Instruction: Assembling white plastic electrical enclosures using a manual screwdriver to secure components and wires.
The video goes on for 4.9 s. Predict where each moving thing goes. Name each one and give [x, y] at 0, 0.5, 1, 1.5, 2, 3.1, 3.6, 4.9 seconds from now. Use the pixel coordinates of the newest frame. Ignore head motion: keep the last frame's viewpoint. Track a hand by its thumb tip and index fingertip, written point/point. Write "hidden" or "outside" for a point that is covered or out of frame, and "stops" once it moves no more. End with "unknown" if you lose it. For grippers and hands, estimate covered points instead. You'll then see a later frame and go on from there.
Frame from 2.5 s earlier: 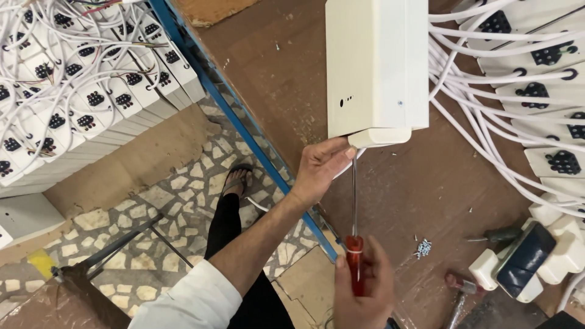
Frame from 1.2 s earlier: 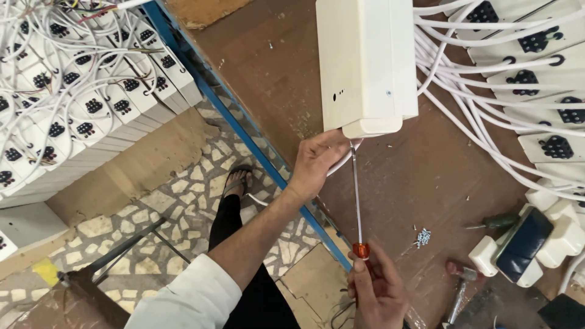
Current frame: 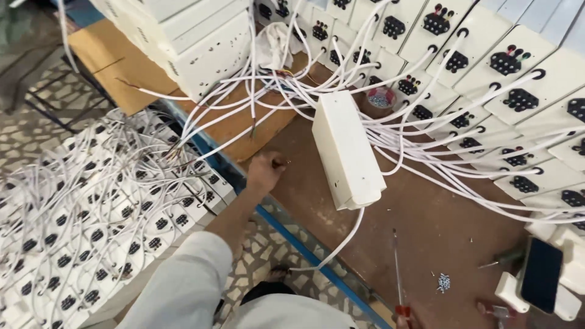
small metal screw: hidden hidden hidden hidden hidden [400, 259] [398, 272] [384, 265]
left hand: [283, 168]/[284, 160] [282, 171]/[294, 169] [396, 298]/[400, 293] [451, 297]/[446, 294] [444, 282]/[443, 275] [404, 264]/[404, 261] [389, 270]/[395, 269] [380, 260]/[385, 264]

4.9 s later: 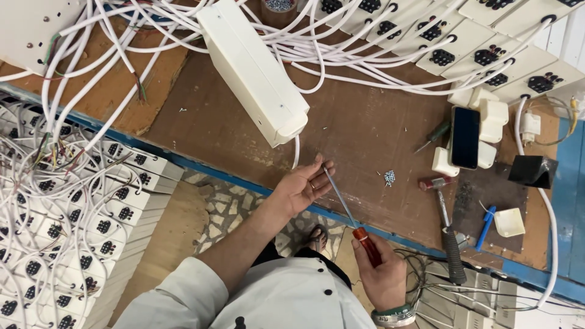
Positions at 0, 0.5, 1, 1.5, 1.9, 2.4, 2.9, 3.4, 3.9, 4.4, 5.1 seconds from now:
red-handled screwdriver: [356, 227] [341, 215] [338, 214] [341, 216] [337, 216] [331, 209] [336, 207] [348, 202] [333, 210] [325, 201] [325, 197]
small metal screw: [323, 164] [303, 152] [301, 152] [296, 150] [292, 149] [291, 150] [294, 153] [306, 149] [300, 152] hidden hidden
left hand: [317, 160]/[323, 163] [299, 158]/[307, 157] [276, 148]/[288, 143] [278, 155]/[287, 145] [280, 158]/[291, 147] [281, 158]/[290, 146] [292, 164]/[295, 149] [300, 170]/[295, 150] [299, 172]/[296, 150] [283, 153]/[292, 152] [285, 158]/[288, 160]
right hand: [355, 244]/[365, 235] [341, 229]/[344, 223] [341, 229]/[340, 224] [344, 231]/[345, 227] [341, 230]/[341, 227] [333, 223]/[335, 221] [338, 221]/[340, 211] [350, 216]/[350, 209] [332, 224]/[336, 217] [334, 208]/[328, 211] [334, 219]/[340, 203]

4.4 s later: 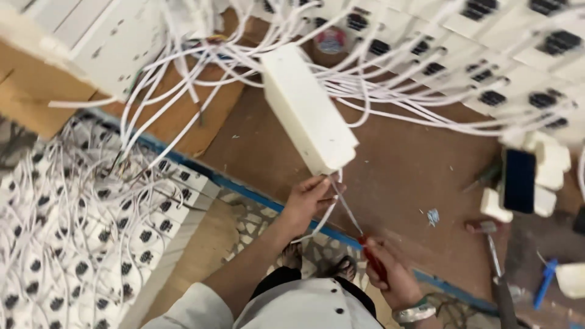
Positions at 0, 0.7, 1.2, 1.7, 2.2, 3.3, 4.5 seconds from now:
white enclosure with cable: [308, 110] [308, 110] [308, 110] [308, 110] [308, 110] [312, 122] [304, 116]
left hand: [324, 183]/[333, 182] [326, 188]/[328, 189] [327, 185]/[329, 187] [334, 189]/[339, 192] [333, 190]/[337, 194] [314, 59]/[302, 43] [302, 59]/[293, 45]
right hand: [372, 245]/[365, 247] [375, 257]/[382, 241] [368, 251]/[370, 246] [363, 253]/[359, 258] [365, 254]/[357, 257] [359, 250]/[362, 237] [351, 247]/[357, 239]

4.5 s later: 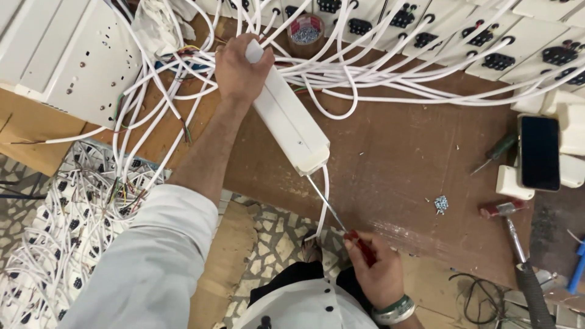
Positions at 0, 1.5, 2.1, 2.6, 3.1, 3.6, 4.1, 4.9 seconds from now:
red-handled screwdriver: [347, 232] [362, 221] [386, 231] [415, 174] [415, 174] [415, 174] [404, 191] [350, 229]
white enclosure with cable: [284, 111] [274, 115] [300, 124] [296, 111] [280, 114] [285, 114] [282, 115] [288, 117]
left hand: [268, 51]/[256, 38] [250, 56]/[243, 42] [275, 65]/[261, 51] [288, 60]/[274, 39] [288, 67]/[267, 41] [289, 68]/[270, 41] [281, 66]/[263, 42] [284, 66]/[265, 42]
right hand: [349, 245]/[355, 235] [367, 236]/[377, 226] [392, 239]/[387, 238] [371, 175]/[386, 169] [326, 159]/[323, 162] [341, 170]/[357, 163] [406, 210]/[407, 206] [351, 246]/[360, 229]

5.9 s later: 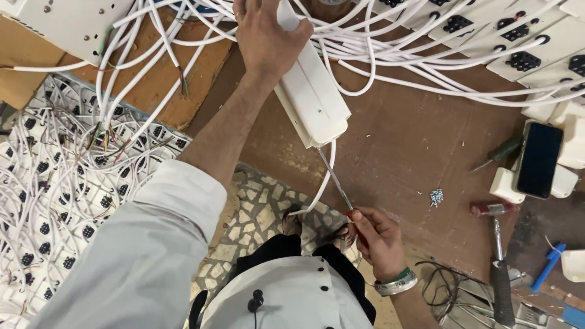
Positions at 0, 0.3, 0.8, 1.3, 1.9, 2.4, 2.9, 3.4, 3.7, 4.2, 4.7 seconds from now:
red-handled screwdriver: [351, 209] [350, 207] [404, 165] [390, 146] [390, 146] [390, 146] [390, 146] [399, 153] [360, 169] [343, 145] [355, 199]
white enclosure with cable: [305, 80] [308, 82] [304, 80] [300, 83] [300, 84] [312, 84] [306, 96] [313, 89] [297, 83] [296, 78] [301, 74]
left hand: [301, 24]/outside [301, 25]/outside [300, 22]/outside [296, 24]/outside [295, 23]/outside [305, 26]/outside [303, 34]/[289, 5] [311, 30]/outside [329, 65]/[322, 50] [325, 67]/[318, 56] [332, 61]/[324, 46]
right hand: [360, 216]/[352, 216] [362, 212]/[352, 215] [382, 179]/[403, 166] [319, 137]/[317, 142] [326, 135]/[320, 136] [329, 136]/[327, 147] [328, 147]/[323, 151] [391, 159]/[402, 153] [349, 156]/[347, 159] [327, 133]/[329, 139] [356, 212]/[354, 196]

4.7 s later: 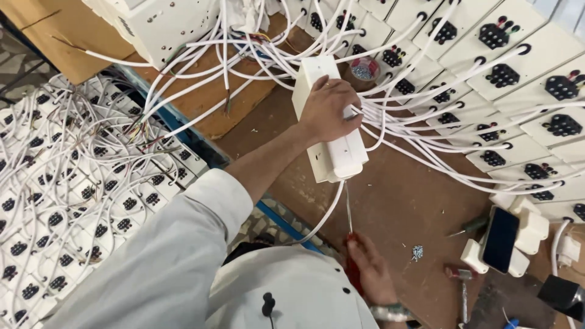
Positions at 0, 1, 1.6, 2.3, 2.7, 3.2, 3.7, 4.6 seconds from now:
red-handled screwdriver: [351, 235] [352, 242] [354, 244] [346, 245] [351, 242] [355, 242] [349, 248] [350, 246]
white enclosure with cable: [330, 121] [334, 128] [335, 131] [332, 131] [332, 128] [325, 130] stops
left hand: [356, 116]/[352, 105] [344, 90]/[339, 68] [343, 89]/[341, 71] [338, 86]/[338, 69] [338, 88]/[337, 72] [334, 87]/[332, 69] [321, 90]/[327, 78] [324, 90]/[330, 81]
right hand: [353, 245]/[350, 232] [352, 250]/[361, 242] [355, 253]/[360, 248] [356, 248]/[349, 250] [354, 251]/[357, 250] [361, 249]/[359, 248] [359, 254]/[353, 254] [365, 247]/[354, 255]

